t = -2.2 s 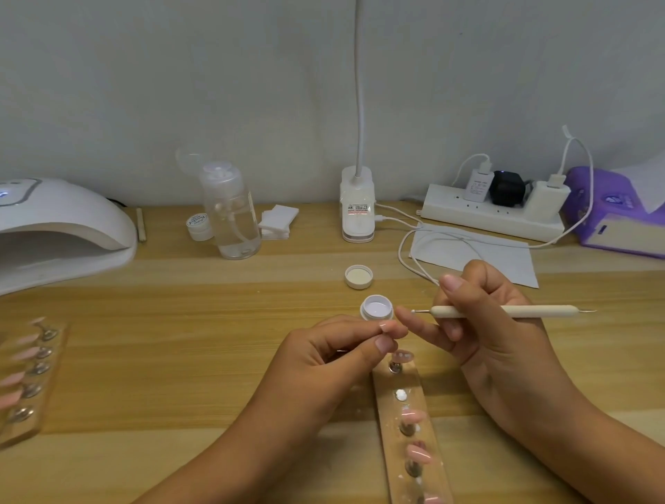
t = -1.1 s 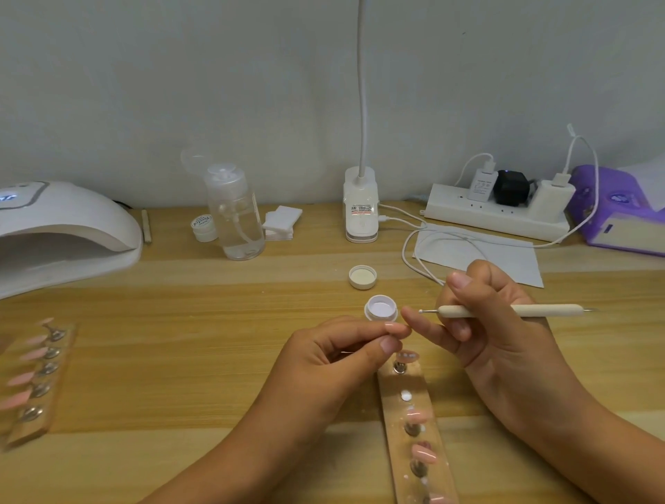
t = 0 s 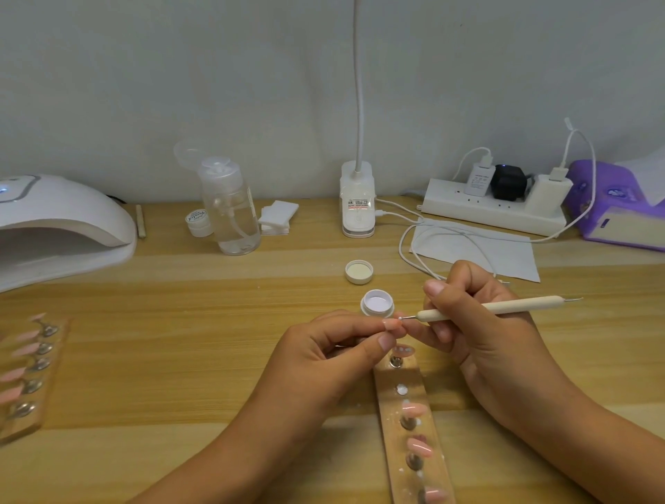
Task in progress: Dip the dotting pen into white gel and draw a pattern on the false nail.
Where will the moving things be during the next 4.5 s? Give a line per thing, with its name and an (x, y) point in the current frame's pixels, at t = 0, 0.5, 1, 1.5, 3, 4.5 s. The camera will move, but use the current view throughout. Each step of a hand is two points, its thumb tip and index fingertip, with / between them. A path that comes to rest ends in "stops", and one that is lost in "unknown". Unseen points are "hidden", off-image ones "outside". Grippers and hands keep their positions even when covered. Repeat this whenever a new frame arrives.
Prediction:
right hand: (426, 289)/(453, 311) (418, 290)/(451, 311) (429, 284)/(451, 307) (423, 289)/(454, 313) (424, 292)/(450, 312) (410, 295)/(450, 315)

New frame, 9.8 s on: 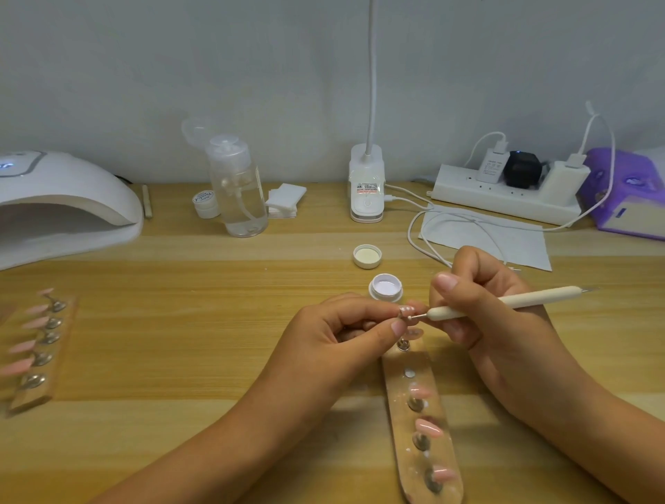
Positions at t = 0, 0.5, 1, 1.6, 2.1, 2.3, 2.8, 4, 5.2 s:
cream dotting pen: (505, 302) (519, 279) (518, 278) (491, 211) (428, 232) (422, 233) (405, 239) (509, 237) (531, 298)
pink false nail on metal stand: (406, 312) (383, 322) (416, 360) stops
pink false nail on metal stand: (420, 395) (420, 395) (420, 395) (425, 394) (420, 381) (328, 280) (358, 285) (368, 292) (394, 320)
left hand: (407, 329)/(421, 319) (400, 353)/(391, 335) (425, 377)/(415, 361) (430, 412)/(447, 381) (425, 392)/(438, 381) (363, 302)/(358, 303) (365, 301)/(372, 287) (377, 304)/(393, 306) (410, 339)/(429, 315)
right hand: (440, 281)/(465, 306) (468, 245)/(486, 272) (462, 245)/(480, 271) (471, 225)/(439, 218) (403, 242)/(395, 253) (400, 242)/(392, 253) (386, 250)/(381, 256) (444, 219)/(456, 232) (453, 266)/(486, 300)

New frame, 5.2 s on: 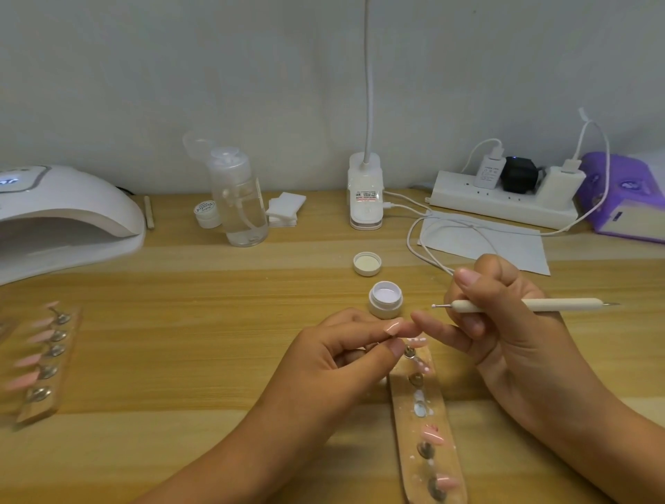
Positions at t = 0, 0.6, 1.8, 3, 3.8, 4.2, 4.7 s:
cream dotting pen: (528, 304) (530, 306) (511, 314) (519, 314) (514, 315) stops
pink false nail on metal stand: (394, 328) (403, 329) (404, 334) (404, 333) (408, 334) stops
left hand: (409, 347)/(428, 323) (415, 353)/(430, 319) (414, 357)/(432, 332) (423, 356)/(424, 340) (415, 354)/(426, 346) stops
right hand: (451, 274)/(484, 307) (456, 276)/(482, 305) (425, 292)/(469, 317) (442, 291)/(470, 316) (435, 294)/(471, 321) (427, 303)/(467, 323) (431, 300)/(466, 324)

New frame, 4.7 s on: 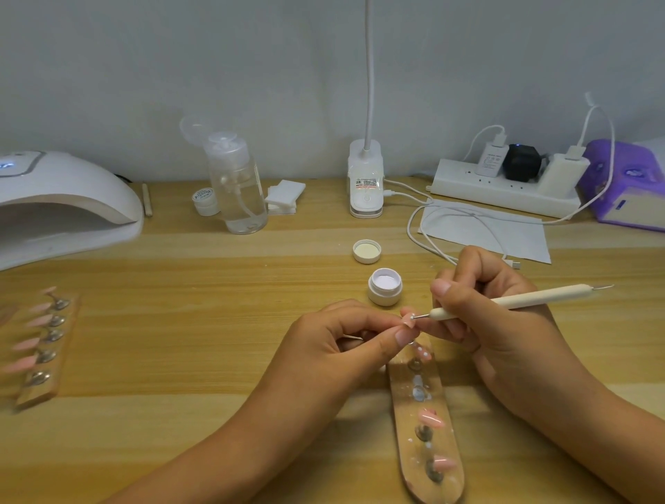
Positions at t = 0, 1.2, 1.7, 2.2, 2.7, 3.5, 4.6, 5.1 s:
cream dotting pen: (511, 302) (517, 297) (514, 302) (515, 300) (514, 300) (510, 283) (536, 248) (544, 258)
pink false nail on metal stand: (408, 321) (410, 321) (410, 321) (409, 321) (409, 320) (408, 313) (424, 380) (423, 387)
left hand: (413, 336)/(420, 331) (414, 336)/(421, 333) (412, 337)/(419, 334) (414, 335)/(420, 332) (413, 336)/(417, 333) (418, 329)/(421, 324) (444, 402)/(428, 388) (415, 401)/(423, 388)
right hand: (431, 285)/(467, 308) (426, 271)/(473, 300) (430, 287)/(463, 308) (434, 282)/(469, 307) (429, 287)/(468, 310) (457, 253)/(486, 286) (511, 224)/(537, 251) (513, 204)/(516, 238)

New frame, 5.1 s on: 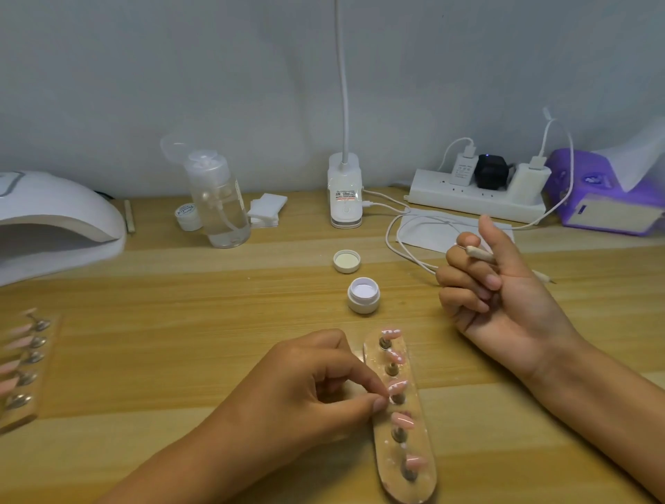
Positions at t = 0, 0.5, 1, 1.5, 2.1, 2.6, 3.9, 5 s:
cream dotting pen: (506, 264) (481, 228) (399, 227) (379, 242) (381, 242) (476, 221) (488, 292) (485, 296)
pink false nail on metal stand: (402, 424) (409, 430) (315, 293) (325, 290) (347, 300) (355, 309) (369, 319) (375, 325)
left hand: (389, 404)/(396, 391) (406, 438)/(424, 430) (336, 304)/(347, 302) (341, 311)/(338, 308) (348, 307)/(363, 300) (361, 325)/(382, 314) (384, 339)/(392, 328) (379, 346)/(395, 317)
right hand: (477, 214)/(479, 246) (444, 233)/(413, 239) (375, 234)/(371, 238) (358, 249)/(358, 258) (355, 250)/(358, 259) (430, 224)/(437, 230) (424, 268)/(451, 295) (420, 274)/(445, 297)

